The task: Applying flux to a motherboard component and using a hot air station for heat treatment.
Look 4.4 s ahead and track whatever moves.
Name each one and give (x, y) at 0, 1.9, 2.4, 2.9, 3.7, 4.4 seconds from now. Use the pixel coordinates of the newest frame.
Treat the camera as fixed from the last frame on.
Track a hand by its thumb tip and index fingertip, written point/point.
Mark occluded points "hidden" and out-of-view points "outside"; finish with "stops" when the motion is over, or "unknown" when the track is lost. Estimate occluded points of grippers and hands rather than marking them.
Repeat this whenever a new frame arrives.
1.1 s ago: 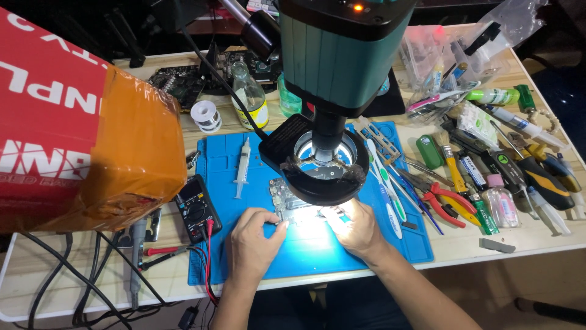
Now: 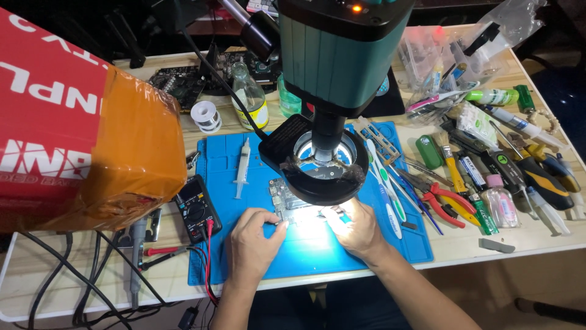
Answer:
metal tweezers: (337, 210) (346, 198) (347, 199) (366, 198) (376, 236) (367, 233)
right hand: (324, 215)/(330, 201) (330, 207)/(335, 204) (333, 208)/(337, 203) (349, 207)/(351, 199) (354, 239)/(352, 231) (352, 240)/(350, 231)

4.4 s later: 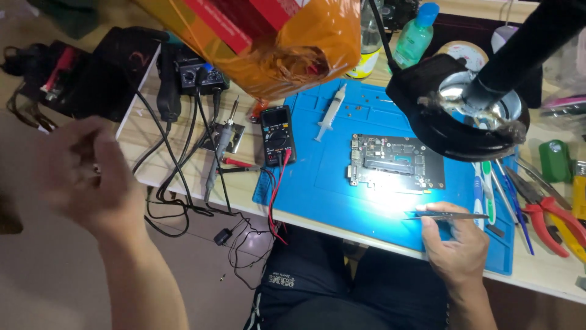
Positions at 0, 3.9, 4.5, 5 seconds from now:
metal tweezers: (447, 215) (418, 264) (472, 270) (493, 203)
black hot air gun: (168, 82) (394, 256) (308, 224) (343, 210)
right hand: (427, 217)/(427, 208) (388, 272)/(347, 264) (451, 265)/(434, 264) (471, 198)/(476, 193)

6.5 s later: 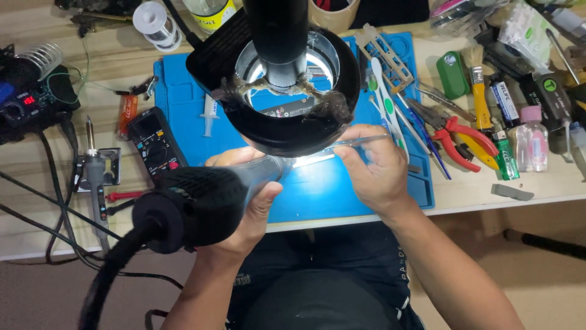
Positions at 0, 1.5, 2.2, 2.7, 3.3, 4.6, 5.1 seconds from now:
black hot air gun: (212, 197) (219, 194) (226, 203) (226, 207) (238, 212) (215, 184) (225, 192)
left hand: (279, 186)/(255, 157) (277, 194)/(255, 164) (280, 197)/(258, 166) (281, 196)/(261, 163) (295, 201)/(267, 168) (273, 186)/(240, 159) (282, 194)/(261, 171)

